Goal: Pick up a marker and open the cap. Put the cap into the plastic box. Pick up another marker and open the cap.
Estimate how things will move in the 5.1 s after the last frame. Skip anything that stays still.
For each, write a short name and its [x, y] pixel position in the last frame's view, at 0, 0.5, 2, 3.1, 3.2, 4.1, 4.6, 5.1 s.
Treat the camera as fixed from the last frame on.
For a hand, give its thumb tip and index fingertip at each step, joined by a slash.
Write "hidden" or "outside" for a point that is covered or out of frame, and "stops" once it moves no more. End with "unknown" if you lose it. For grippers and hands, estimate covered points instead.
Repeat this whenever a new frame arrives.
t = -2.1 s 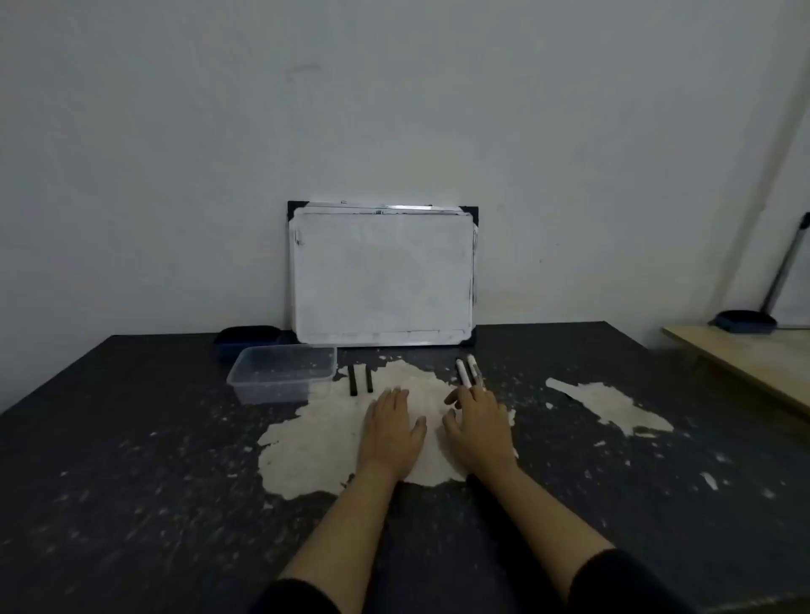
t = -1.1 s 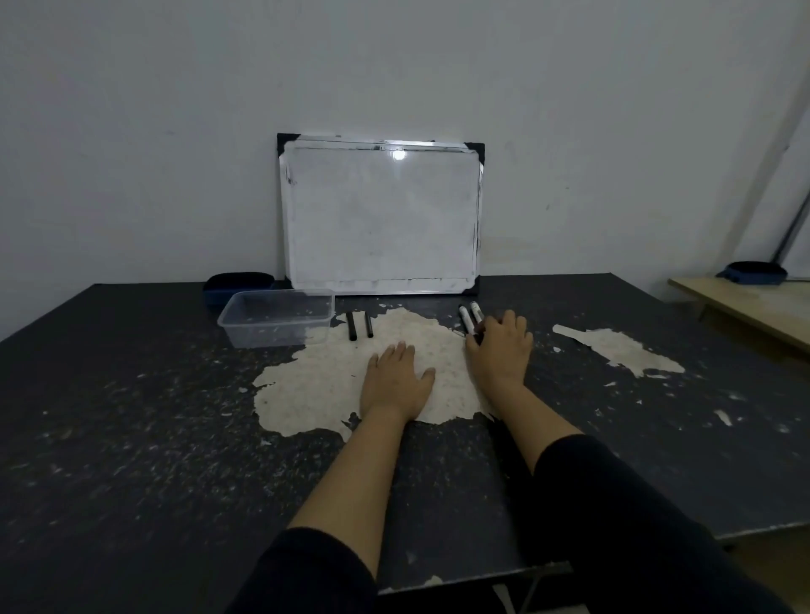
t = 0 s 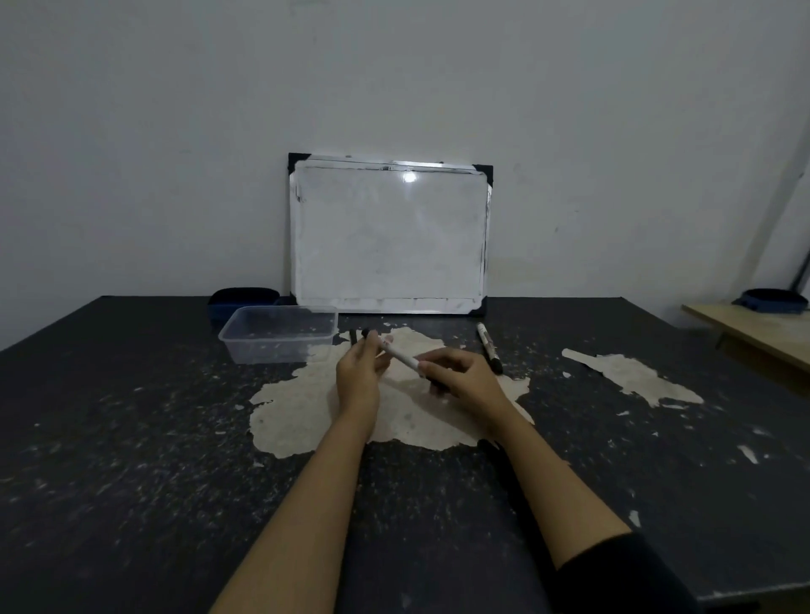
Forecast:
white marker with black cap: [413, 363] [415, 366] [437, 345] [451, 333] [442, 331] [414, 348] [384, 361] [346, 373]
black ink cartridge: hidden hidden hidden [367, 337] [361, 330] [316, 339] [294, 343] [294, 343]
left hand: [375, 334]/[390, 337] [379, 326]/[400, 326] [367, 333]/[383, 339] [355, 339]/[360, 341] [352, 335]/[357, 337] [306, 322]/[278, 315] [369, 323]/[375, 348] [334, 323]/[352, 344]
right hand: [422, 366]/[417, 361] [411, 353]/[390, 362] [441, 340]/[441, 340] [461, 327]/[457, 330] [449, 330]/[448, 331] [413, 351]/[415, 357] [385, 366]/[396, 371] [380, 338]/[384, 342]

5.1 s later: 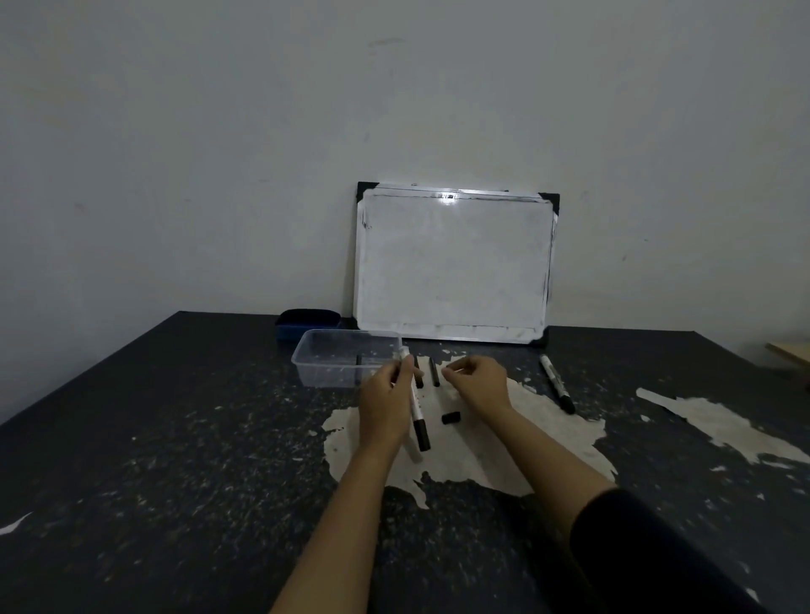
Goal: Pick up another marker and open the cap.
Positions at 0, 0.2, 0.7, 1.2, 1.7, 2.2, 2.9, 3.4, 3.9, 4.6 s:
white marker with black cap: [415, 405] [409, 403] [436, 379] [445, 389] [433, 389] [437, 397] [446, 401] [446, 398] [457, 394] [532, 380]
small black end cap: [451, 418] [451, 418] [451, 418] [451, 418] [451, 418] [459, 378] [464, 386] [465, 386] [474, 359] hidden
black ink cartridge: [434, 372] [433, 372] [483, 353] [473, 354] hidden hidden hidden hidden hidden hidden
left hand: [407, 354]/[423, 376] [406, 357]/[422, 377] [438, 365]/[453, 373] [452, 376]/[462, 387] [432, 375]/[438, 386] [438, 380]/[442, 393] [455, 389]/[453, 405] [460, 390]/[449, 402] [461, 384]/[462, 389] [540, 366]/[531, 379]
right hand: [445, 369]/[449, 372] [431, 372]/[441, 382] [478, 360]/[477, 358] [465, 365]/[479, 342] [455, 402]/[450, 397] [467, 382]/[462, 371] [467, 385]/[460, 378] [466, 382]/[462, 378] [497, 361]/[491, 359] [562, 391]/[565, 384]

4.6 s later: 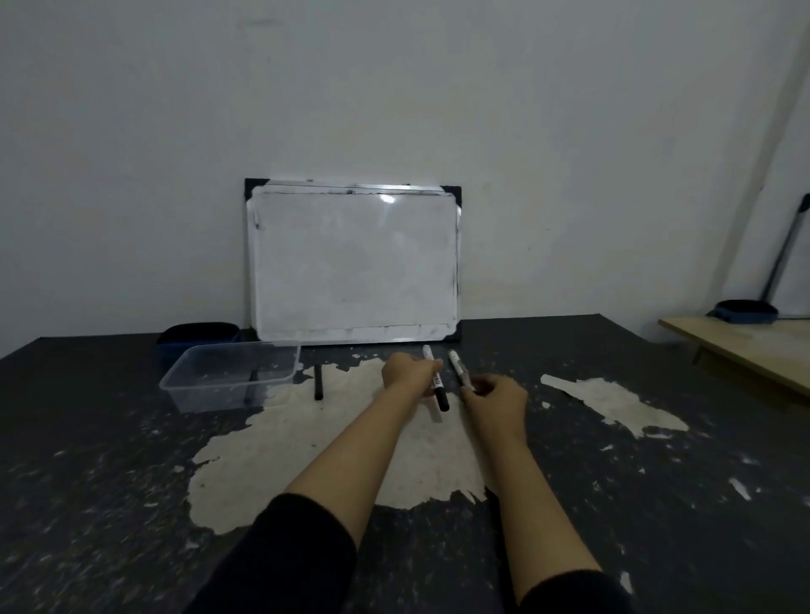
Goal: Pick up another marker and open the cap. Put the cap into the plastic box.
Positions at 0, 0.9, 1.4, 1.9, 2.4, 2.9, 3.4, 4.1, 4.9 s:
white marker with black cap: [435, 379] [456, 378] stops
cream marker with black cap and red label: [463, 376] [457, 348] [368, 390] [350, 389] [348, 390] [396, 375] [390, 360] [393, 365] [452, 349]
small cream end plug: hidden hidden [338, 365] [317, 363] [309, 365] [340, 395] [294, 460] stops
left hand: [443, 363]/[433, 378] [428, 335]/[429, 359] [338, 352]/[352, 353] [316, 352]/[330, 352] [313, 354]/[324, 358] [351, 391]/[348, 388] [332, 372]/[341, 375] [351, 389]/[360, 399] [348, 396]/[355, 396]
right hand: [466, 387]/[470, 379] [466, 357]/[466, 357] [370, 383]/[362, 397] [354, 376]/[337, 406] [351, 388]/[348, 404] [393, 374]/[389, 381] [400, 367]/[402, 362] [399, 343]/[397, 345] [473, 338]/[465, 344]

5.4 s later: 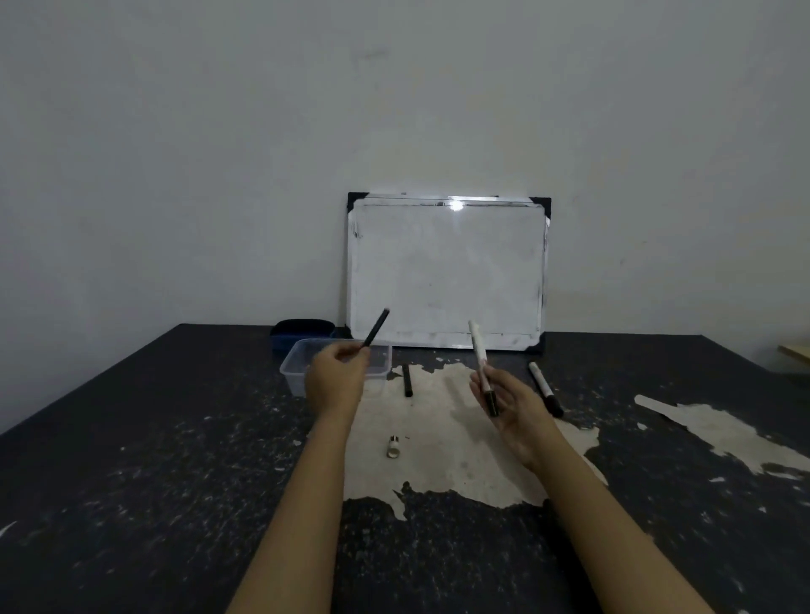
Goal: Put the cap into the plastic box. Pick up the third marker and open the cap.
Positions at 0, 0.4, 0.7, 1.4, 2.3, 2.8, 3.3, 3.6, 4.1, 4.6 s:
cream marker with black cap and red label: [483, 368] [468, 373] [466, 374] [384, 387] [395, 373] [397, 385] [406, 388] [388, 379] [397, 386] [412, 397]
small cream end plug: [392, 447] [392, 447] [392, 447] [392, 447] [392, 447] [392, 447] [392, 447] [392, 447] [429, 386] [437, 382]
black ink cartridge: [406, 380] [406, 380] [406, 380] [406, 380] [451, 357] [443, 377] [430, 366] hidden hidden hidden
black ink cartridge: [375, 329] [339, 357] hidden hidden [323, 381] stops
left hand: [364, 350]/[361, 347] [335, 362]/[313, 373] [340, 362]/[318, 374] [379, 351]/[382, 362] [393, 368]/[396, 360] [394, 376]/[398, 368] [407, 378]/[419, 381] [383, 368]/[398, 374] [393, 375]/[399, 376] [409, 389]/[415, 390]
right hand: [483, 370]/[474, 371] [471, 372]/[461, 376] [469, 373]/[459, 376] [421, 394]/[420, 393] [471, 369]/[465, 369] [464, 376]/[459, 371] [439, 362]/[432, 364] [415, 390]/[418, 391] [433, 390]/[435, 384] [440, 381]/[433, 371]

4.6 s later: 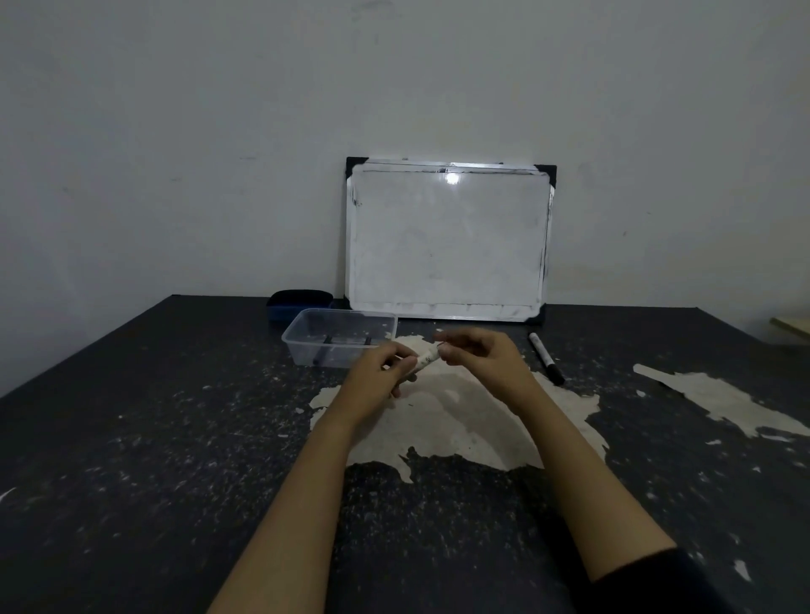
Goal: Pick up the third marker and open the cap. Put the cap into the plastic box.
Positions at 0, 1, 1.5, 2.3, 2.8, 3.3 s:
cream marker with black cap and red label: [415, 365] [426, 349] [480, 369] [525, 350] [530, 354] [532, 355]
small cream end plug: [440, 349] [441, 334] [501, 320] [521, 321] [530, 328] [529, 329]
left hand: [412, 356]/[418, 358] [426, 340]/[437, 341] [485, 375]/[495, 368] [539, 354]/[525, 361] [537, 344]/[522, 361] [516, 359]/[516, 359]
right hand: [443, 348]/[436, 339] [448, 332]/[446, 328] [506, 320]/[501, 315] [556, 360]/[556, 361] [554, 362]/[552, 360] [573, 365]/[563, 365]

